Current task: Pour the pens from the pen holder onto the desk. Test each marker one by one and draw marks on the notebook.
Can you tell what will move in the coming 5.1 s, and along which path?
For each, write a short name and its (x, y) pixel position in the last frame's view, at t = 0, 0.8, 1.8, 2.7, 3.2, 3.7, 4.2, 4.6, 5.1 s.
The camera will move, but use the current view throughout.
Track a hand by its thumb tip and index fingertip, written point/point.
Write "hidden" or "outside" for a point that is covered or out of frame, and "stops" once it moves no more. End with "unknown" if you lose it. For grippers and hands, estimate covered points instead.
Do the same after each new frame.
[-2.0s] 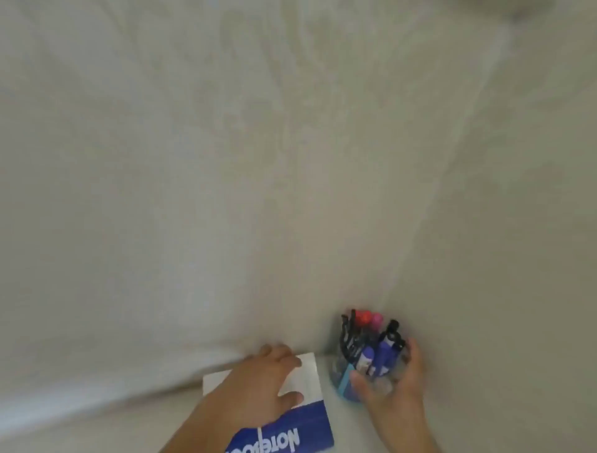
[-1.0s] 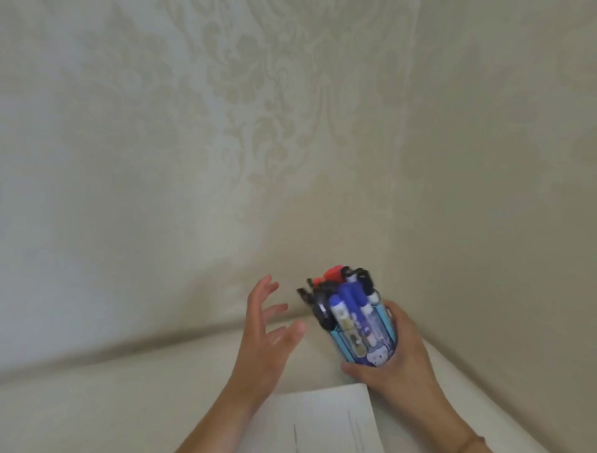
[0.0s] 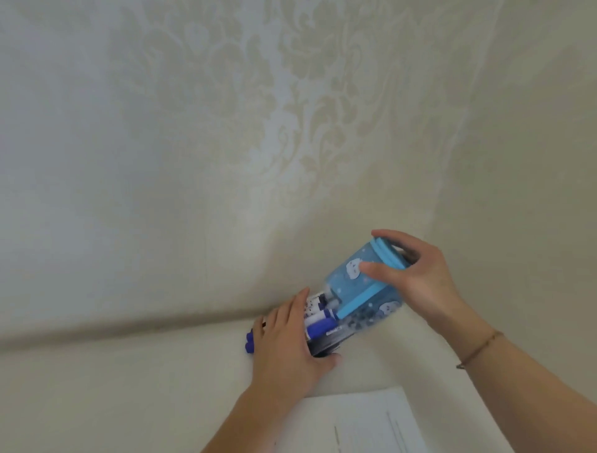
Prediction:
blue and white notebook: (345, 428) (345, 428) (345, 428) outside outside outside outside outside outside
light blue pen holder: (368, 285) (429, 294) (423, 303) (416, 302) stops
bunch of pens and markers: (303, 329) (309, 344) stops
blue marker with gold label: hidden (288, 361) (287, 368) (292, 382) (294, 383) (312, 369) (535, 424) (526, 419) (460, 411)
marker with half blue, half white barrel: hidden (259, 353) (257, 359) (279, 396) stops
left hand: (343, 351)/(305, 283) (357, 375)/(330, 313) (356, 376)/(340, 328) (391, 430)/(385, 396) outside/(326, 442) outside/(299, 430) outside outside outside
right hand: (357, 266)/(368, 235) (466, 296)/(418, 293) (403, 324)/(449, 321) outside/(384, 450) (325, 382)/(320, 358) (330, 367)/(331, 351) (550, 370)/(513, 357) (496, 380)/(490, 357) (469, 418)/(450, 378)

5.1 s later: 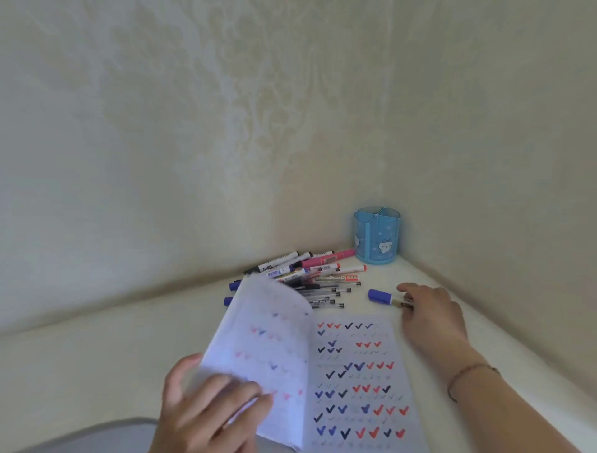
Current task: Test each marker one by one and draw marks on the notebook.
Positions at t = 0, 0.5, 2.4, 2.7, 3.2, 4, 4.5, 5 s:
blue and white notebook: (311, 383) (311, 382) (311, 391) (315, 375) (322, 367) stops
blue marker with gold label: (401, 301) (403, 307) (403, 307) (403, 300) (353, 279) (350, 298) (373, 290) (355, 308)
left hand: (243, 395)/(265, 395) (274, 427)/(279, 401) (319, 337)/(315, 313) (319, 356)/(320, 321) (358, 293)/(350, 281) (354, 315)/(350, 320) (312, 284)/(329, 285) (322, 293)/(329, 276)
right hand: (412, 306)/(400, 283) (352, 356)/(363, 317) (316, 383)/(340, 387) (412, 305)/(421, 308) (351, 279)/(358, 279) (333, 298)/(357, 307) (354, 294)/(354, 299) (327, 318)/(346, 324)

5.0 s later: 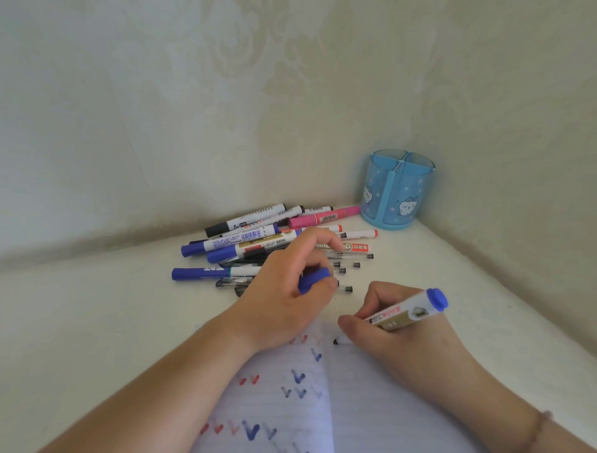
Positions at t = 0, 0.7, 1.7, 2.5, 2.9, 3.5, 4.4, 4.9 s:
blue marker with gold label: (396, 316) (436, 288) (399, 271) (407, 271) (424, 299) hidden hidden hidden
left hand: (332, 278)/(345, 254) (355, 289)/(347, 249) (359, 269)/(355, 266) (363, 274)/(359, 274) (372, 228)/(345, 236) unknown
right hand: (339, 319)/(371, 332) (367, 284)/(394, 288) (402, 265)/(382, 272) (433, 235)/(433, 249) (444, 243)/(436, 263) unknown

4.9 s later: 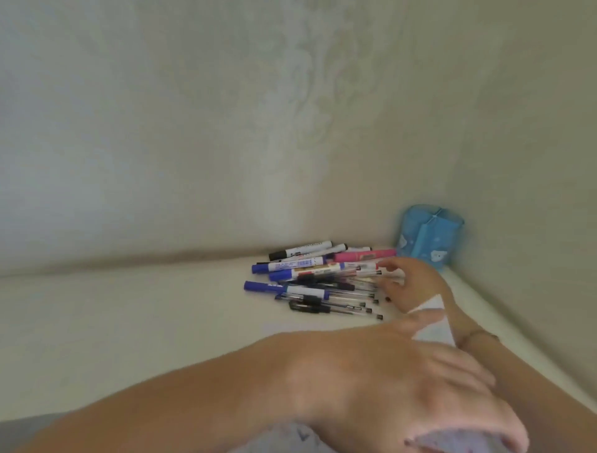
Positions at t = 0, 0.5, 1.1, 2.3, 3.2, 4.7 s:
blue and white notebook: (353, 388) (357, 386) (351, 368) (360, 376) stops
blue marker with gold label: (308, 272) (308, 272) (308, 271) (456, 319) (432, 334) (415, 308)
right hand: (381, 278)/(376, 264) (378, 272)/(381, 274) (319, 259)/(327, 255) (427, 315)/(418, 321) (392, 335)/(416, 350) (442, 313)/(420, 306)

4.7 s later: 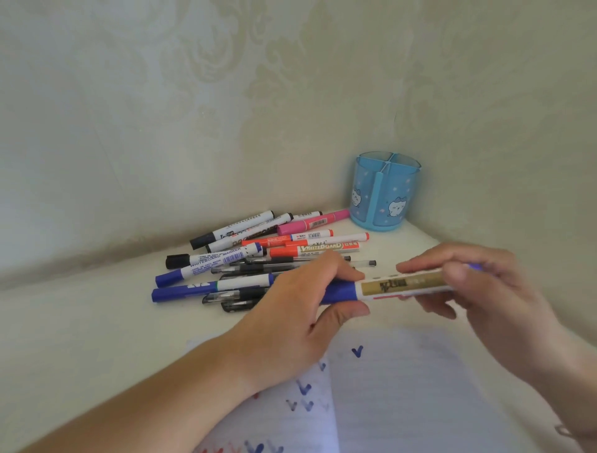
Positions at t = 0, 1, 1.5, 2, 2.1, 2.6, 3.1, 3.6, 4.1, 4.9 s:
blue marker with gold label: (401, 284) (472, 280) (492, 290) stops
marker with half blue, half white barrel: (214, 287) (214, 287) (214, 287) (343, 229) (373, 249) (420, 317) (428, 330) (452, 311) (451, 315) (451, 298)
left hand: (372, 303)/(368, 281) (358, 300)/(352, 276) unknown
right hand: (445, 286)/(401, 277) (461, 276)/(479, 262) unknown

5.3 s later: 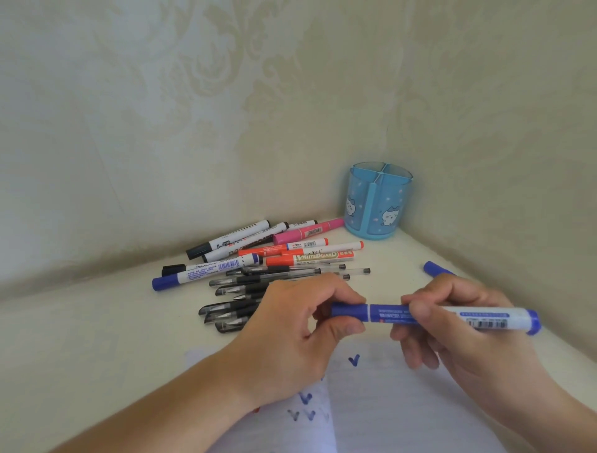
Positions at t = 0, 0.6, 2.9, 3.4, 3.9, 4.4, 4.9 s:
blue and white notebook: (333, 402) (333, 402) hidden outside (346, 452) stops
marker with half blue, half white barrel: (437, 316) (397, 259) hidden hidden hidden hidden hidden
white marker with blue print and cap: (207, 272) (207, 272) (207, 272) (207, 264) (414, 283) (450, 350) (464, 393)
left hand: (364, 316)/(368, 304) (372, 301)/(362, 256) unknown
right hand: (426, 319)/(413, 323) (445, 251)/(466, 269) unknown

